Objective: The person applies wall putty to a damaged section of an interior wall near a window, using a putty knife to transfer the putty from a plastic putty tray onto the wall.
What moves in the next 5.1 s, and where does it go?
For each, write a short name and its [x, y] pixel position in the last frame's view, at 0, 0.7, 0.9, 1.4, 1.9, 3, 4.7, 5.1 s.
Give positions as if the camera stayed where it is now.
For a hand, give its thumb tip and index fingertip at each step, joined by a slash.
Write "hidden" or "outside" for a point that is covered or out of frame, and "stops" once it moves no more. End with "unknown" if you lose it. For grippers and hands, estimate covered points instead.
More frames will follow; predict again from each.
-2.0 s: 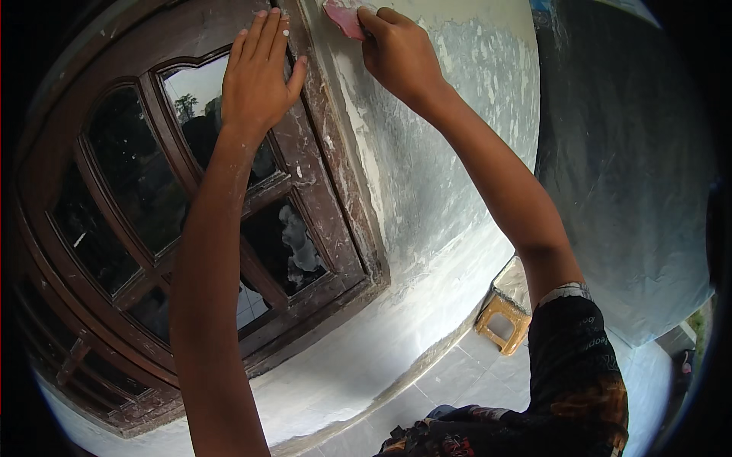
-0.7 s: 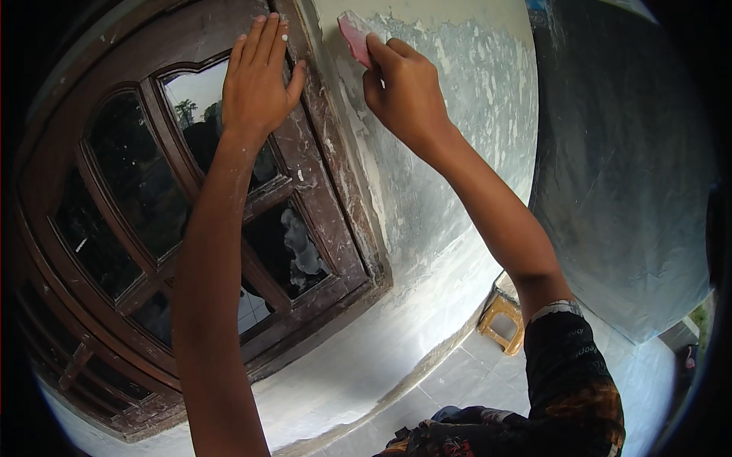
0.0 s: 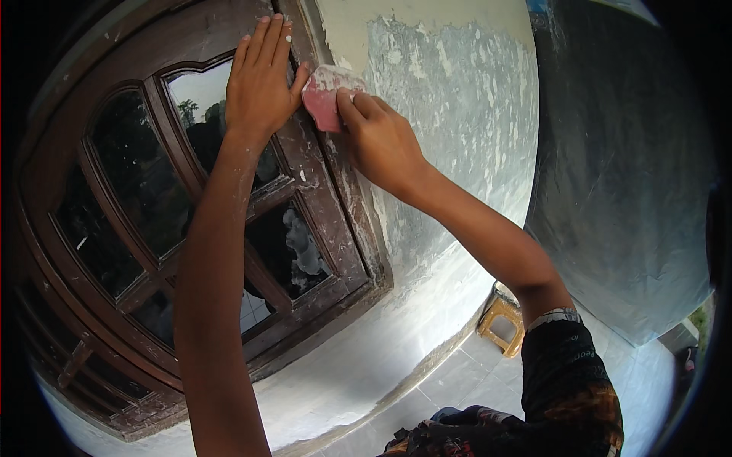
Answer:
pink plastic putty scraper: [329, 97] [347, 29] [332, 83] [333, 100] [342, 117] [351, 20] [323, 105] [337, 100]
right hand: [352, 129]/[345, 100] [370, 60]/[363, 36] [354, 113]/[345, 82] [355, 127]/[345, 100] [364, 145]/[349, 113] [373, 57]/[361, 30] [358, 106]/[347, 78] [365, 129]/[346, 95]

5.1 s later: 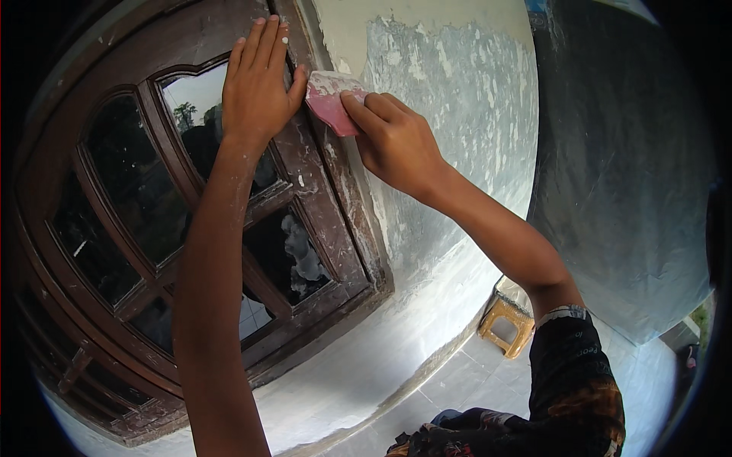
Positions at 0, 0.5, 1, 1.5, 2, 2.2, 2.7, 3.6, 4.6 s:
pink plastic putty scraper: [335, 102] [335, 105] [350, 100] [363, 111] [343, 137] [354, 22] [349, 27] [347, 54] [352, 16]
right hand: [365, 132]/[345, 97] [364, 130]/[347, 94] [375, 131]/[358, 97] [389, 135]/[369, 104] [373, 164]/[348, 128] [374, 47]/[362, 16] [375, 54]/[359, 19] [370, 94]/[357, 58] [368, 65]/[359, 36]

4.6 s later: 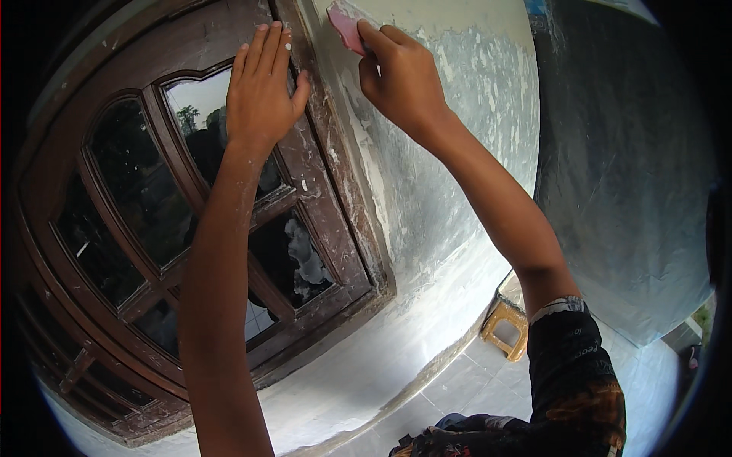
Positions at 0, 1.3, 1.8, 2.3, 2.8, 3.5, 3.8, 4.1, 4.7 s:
pink plastic putty scraper: [347, 26] [461, 129] [527, 152] [546, 228] [524, 298] [507, 325] [519, 320] [515, 324] [516, 314]
left hand: [299, 71]/[287, 32] [344, 42]/[326, 11] [518, 88]/[508, 67] [534, 194]/[529, 185] [519, 271]/[514, 270] [505, 293]/[500, 292] [508, 296]/[503, 295] [507, 298]/[501, 298] [506, 302]/[501, 302]
right hand: [363, 74]/[353, 45] [468, 138]/[456, 139] [534, 159]/[527, 160] [549, 231]/[544, 232] [526, 304]/[524, 305] [514, 330]/[511, 328] [522, 325]/[520, 323] [521, 330]/[518, 327] [521, 315]/[519, 316]

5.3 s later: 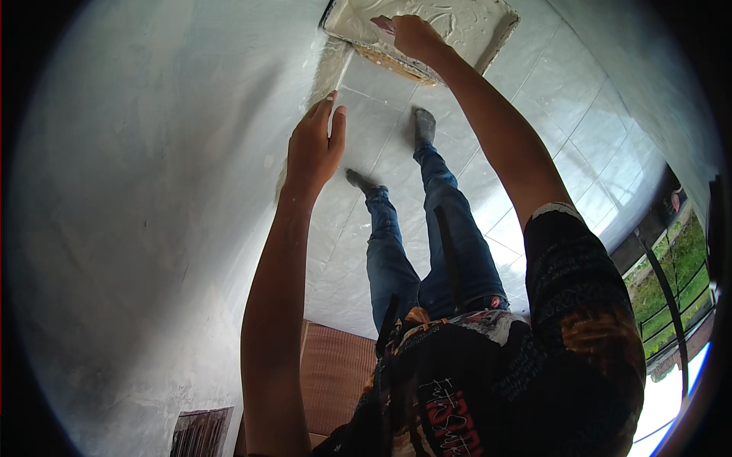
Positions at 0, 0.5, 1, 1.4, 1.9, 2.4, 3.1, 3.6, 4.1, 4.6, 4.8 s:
pink plastic putty scraper: [384, 24] [374, 26] [389, 21] [383, 28] [407, 31] [412, 25] [193, 437] outside hidden hidden hidden
left hand: [342, 109]/[335, 96] [340, 113]/[334, 99] [347, 112]/[340, 98] [340, 115]/[332, 100] [339, 119]/[331, 105] [302, 122]/[291, 99] outside outside unknown
right hand: [397, 38]/[393, 32] [391, 29]/[389, 26] [400, 31]/[385, 20] [393, 33]/[395, 28] [417, 37]/[418, 35] [432, 26]/[416, 24] [236, 450]/[181, 439] unknown

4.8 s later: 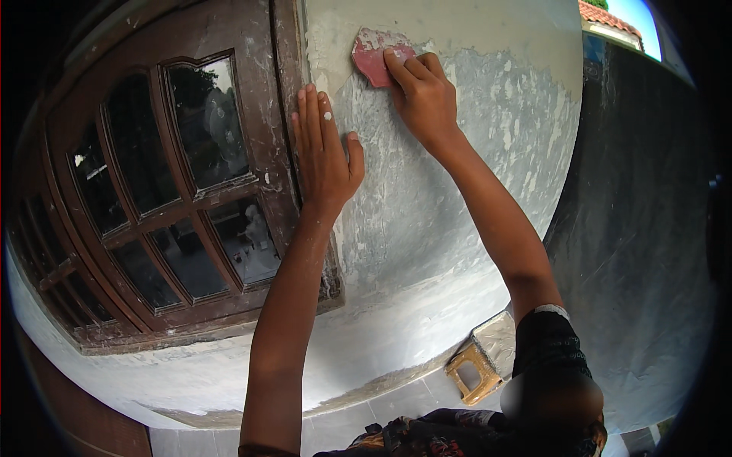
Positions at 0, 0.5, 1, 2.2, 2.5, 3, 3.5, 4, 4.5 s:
pink plastic putty scraper: [380, 56] [387, 55] [381, 58] [393, 66] [375, 108] [359, 115] [367, 84] [373, 49] [397, 28]
right hand: [399, 84]/[387, 54] [407, 86]/[396, 54] [397, 88]/[387, 59] [403, 102]/[396, 68] [392, 129]/[384, 98] [383, 133]/[374, 100] [379, 118]/[373, 84] [384, 86]/[379, 53] [408, 66]/[404, 42]

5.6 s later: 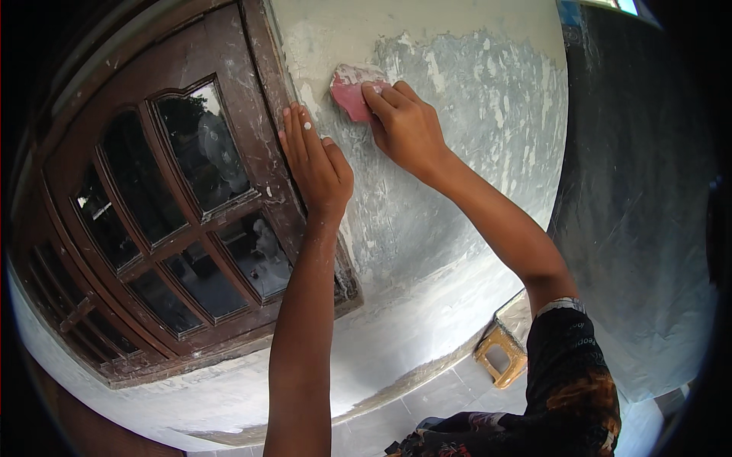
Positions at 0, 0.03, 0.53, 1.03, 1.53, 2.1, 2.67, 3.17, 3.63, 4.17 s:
pink plastic putty scraper: [357, 93] [358, 90] [369, 68] [368, 38] [363, 35] [354, 58] [362, 100] [366, 118] [355, 110] [344, 75]
right hand: [383, 98]/[374, 75] [379, 108]/[368, 85] [391, 97]/[378, 69] [392, 72]/[380, 42] [387, 71]/[373, 36] [376, 85]/[361, 58] [388, 118]/[369, 89] [392, 128]/[378, 99] [380, 136]/[365, 106] [369, 106]/[356, 78]

